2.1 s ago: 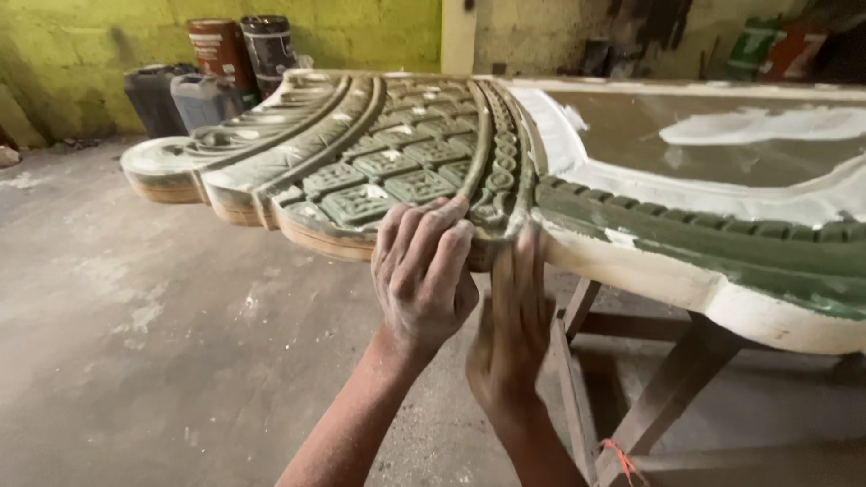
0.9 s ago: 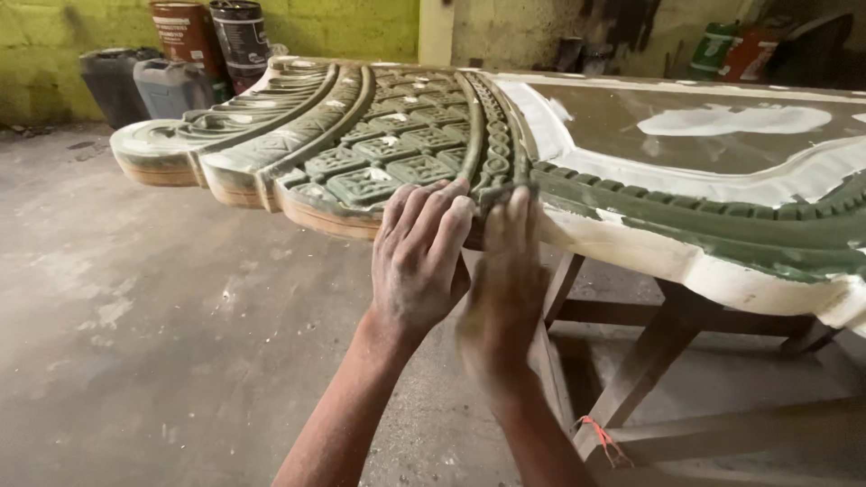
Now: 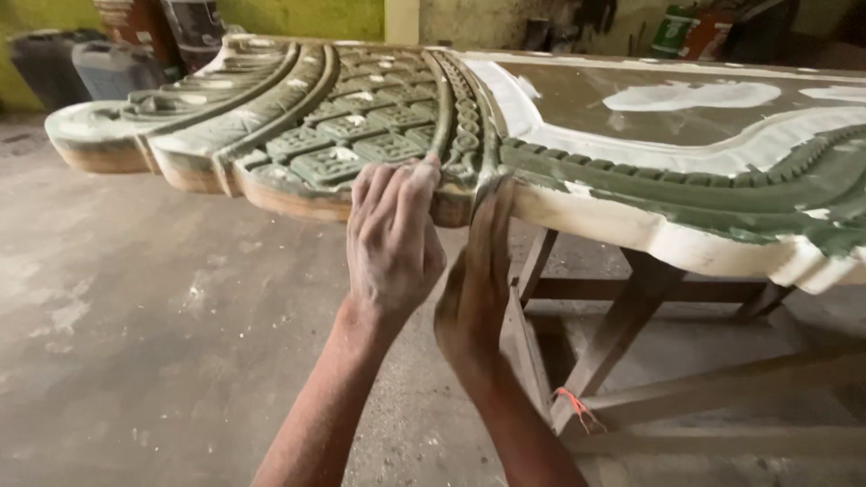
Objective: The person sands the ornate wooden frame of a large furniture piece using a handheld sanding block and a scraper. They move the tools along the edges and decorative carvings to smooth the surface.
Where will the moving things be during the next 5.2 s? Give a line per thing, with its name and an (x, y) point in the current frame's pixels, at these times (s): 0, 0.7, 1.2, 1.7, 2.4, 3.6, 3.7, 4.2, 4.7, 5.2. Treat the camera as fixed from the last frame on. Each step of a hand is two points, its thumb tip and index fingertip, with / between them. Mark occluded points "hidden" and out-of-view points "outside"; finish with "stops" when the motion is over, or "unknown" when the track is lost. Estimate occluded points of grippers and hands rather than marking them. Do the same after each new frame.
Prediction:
folded gray sandpaper: (490, 189) (497, 251) (456, 334) (542, 241) (527, 205) (530, 181) (519, 247) (551, 170) (633, 192) (633, 205)
left hand: (417, 196)/(434, 162) (420, 189)/(435, 161) (457, 250)/(464, 192) (533, 290)/(550, 273) (523, 224)/(550, 217) (518, 221)/(552, 194) (501, 285)/(531, 247) (525, 229)/(567, 191) (556, 257)/(621, 207) (563, 274)/(641, 210)
right hand: (477, 259)/(480, 208) (492, 316)/(485, 255) (508, 369)/(473, 336) (697, 226)/(676, 209) (645, 178)/(640, 151) (637, 184)/(638, 137) (632, 185)/(635, 132) (637, 181)/(641, 132) (654, 173)/(636, 138) (650, 164)/(640, 133)

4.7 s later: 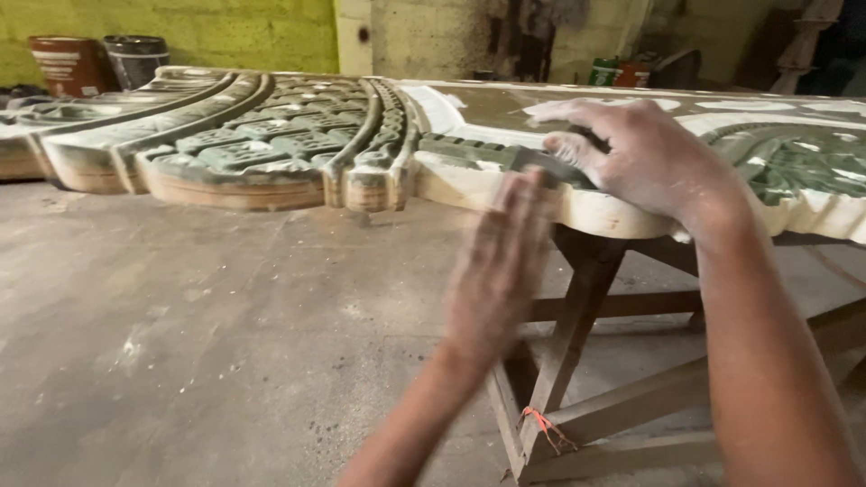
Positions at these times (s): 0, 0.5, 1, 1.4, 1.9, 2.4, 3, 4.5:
folded gray sandpaper: (539, 168) (537, 175) (507, 167) (444, 173) (474, 187) (524, 187) (446, 176) (449, 147)
left hand: (479, 242)/(528, 180) (485, 255)/(542, 177) (473, 248)/(518, 165) (453, 255)/(478, 188) (475, 253)/(489, 192) (457, 277)/(530, 198) (454, 264)/(472, 179) (436, 248)/(456, 164)
right hand: (556, 149)/(539, 123) (548, 137)/(540, 114) (554, 159)/(545, 122) (581, 124)/(558, 137) (592, 139)/(561, 125) (590, 134)/(574, 129) (580, 138)/(562, 120) (547, 154)/(548, 117)

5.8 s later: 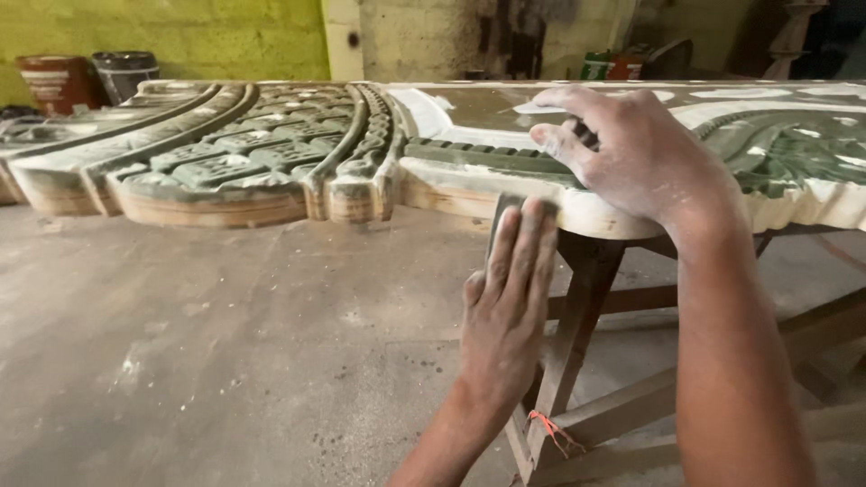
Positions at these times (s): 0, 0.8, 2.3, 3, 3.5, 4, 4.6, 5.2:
folded gray sandpaper: (521, 214) (476, 179) (527, 150) (489, 366) (537, 231) (528, 215) (543, 264) (673, 238)
left hand: (485, 296)/(558, 204) (433, 273)/(495, 188) (520, 265)/(561, 171) (459, 364)/(497, 361) (415, 169)/(425, 148) (406, 179)/(409, 179) (411, 165)/(407, 181) (481, 185)/(478, 164)
right hand: (543, 139)/(545, 112) (577, 120)/(554, 100) (559, 134)/(548, 101) (548, 310)/(562, 247) (531, 277)/(540, 236) (520, 244)/(542, 200) (526, 290)/(546, 248) (640, 280)/(671, 240)

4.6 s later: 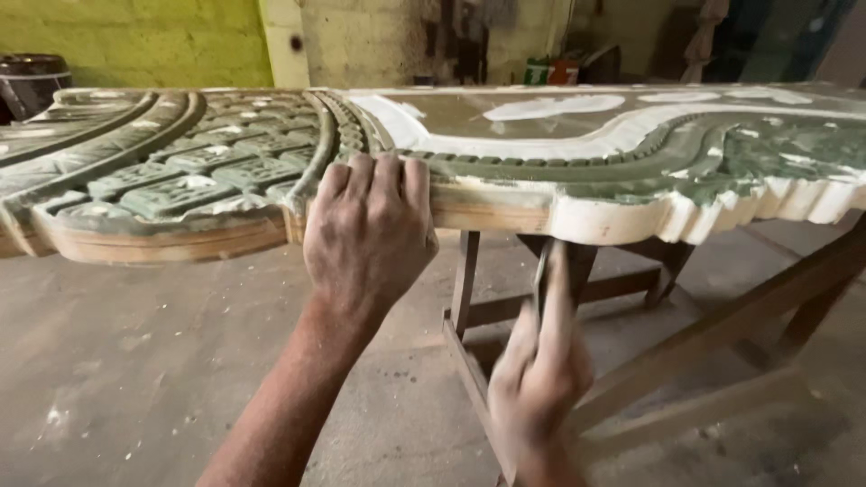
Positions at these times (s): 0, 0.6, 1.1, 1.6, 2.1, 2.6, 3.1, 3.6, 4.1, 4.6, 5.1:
folded gray sandpaper: (544, 271) (660, 235) (636, 311) (600, 357) (682, 355) (685, 364) (648, 249) (661, 197) (636, 270) (642, 227) (620, 227)
left hand: (398, 176)/(394, 193) (473, 194)/(470, 171) (540, 210)/(525, 164) (534, 214)/(542, 169) (651, 218)/(651, 237) (605, 258)/(638, 262) (556, 235)/(558, 168) (543, 218)/(555, 172) (532, 224)/(556, 168) (528, 224)/(558, 168) (515, 221)/(558, 160)
right hand: (527, 297)/(548, 255) (632, 278)/(659, 237) (608, 318)/(630, 278) (589, 354)/(608, 321) (658, 367)/(697, 338) (661, 381)/(701, 352) (632, 263)/(665, 230) (643, 249)/(670, 220) (637, 290)/(668, 258) (628, 256)/(653, 206) (602, 261)/(630, 213)

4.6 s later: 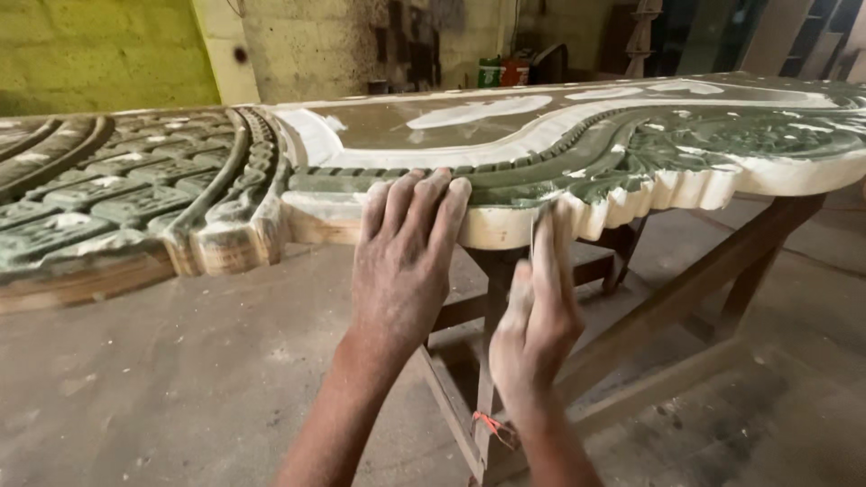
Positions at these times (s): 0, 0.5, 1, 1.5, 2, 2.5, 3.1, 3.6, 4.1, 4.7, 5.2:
folded gray sandpaper: (540, 230) (529, 230) (532, 231) (499, 223) (520, 225) (519, 220) (502, 219) (510, 249) (511, 260) (506, 234) (536, 237)
left hand: (438, 234)/(456, 178) (424, 233)/(454, 171) (372, 212)/(380, 186) (366, 219)/(378, 190) (362, 209)/(380, 185) (369, 214)/(381, 190) (376, 209)/(380, 181) (370, 205)/(382, 182) (377, 222)/(381, 186) (370, 221)/(382, 181) (360, 225)/(375, 185)
right hand: (531, 259)/(547, 209) (516, 264)/(536, 216) (517, 259)/(529, 219) (509, 242)/(494, 215) (523, 247)/(502, 222) (515, 253)/(509, 225) (540, 243)/(506, 223) (542, 261)/(477, 252) (539, 261)/(475, 256) (537, 251)/(479, 244) (547, 261)/(492, 249)

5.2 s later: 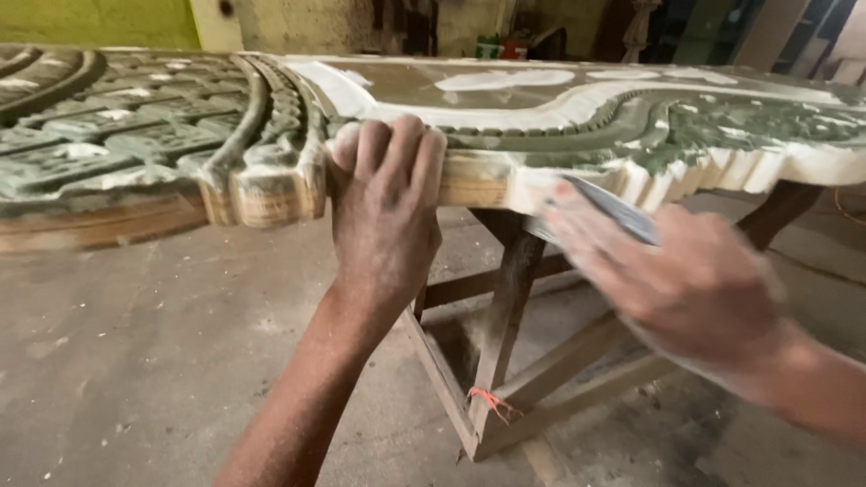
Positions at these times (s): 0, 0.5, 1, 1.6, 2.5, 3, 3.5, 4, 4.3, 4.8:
folded gray sandpaper: (595, 211) (562, 217) (565, 220) (537, 214) (592, 200) (630, 189) (504, 319) (528, 327) (527, 326) (573, 301)
left hand: (406, 187)/(429, 143) (418, 184)/(438, 144) (404, 184)/(433, 136) (408, 199)/(431, 141) (416, 171)/(435, 136) (448, 202)/(437, 144) (520, 218)/(451, 138) (516, 216)/(451, 142) (504, 208)/(449, 142) (487, 215)/(443, 142)
right hand: (605, 237)/(547, 222) (583, 242)/(529, 225) (634, 243)/(552, 239) (609, 197)/(524, 227) (608, 155)/(533, 154) (640, 246)/(643, 207) (516, 364)/(516, 314) (529, 365)/(534, 319) (532, 361)/(537, 315) (557, 329)/(585, 281)

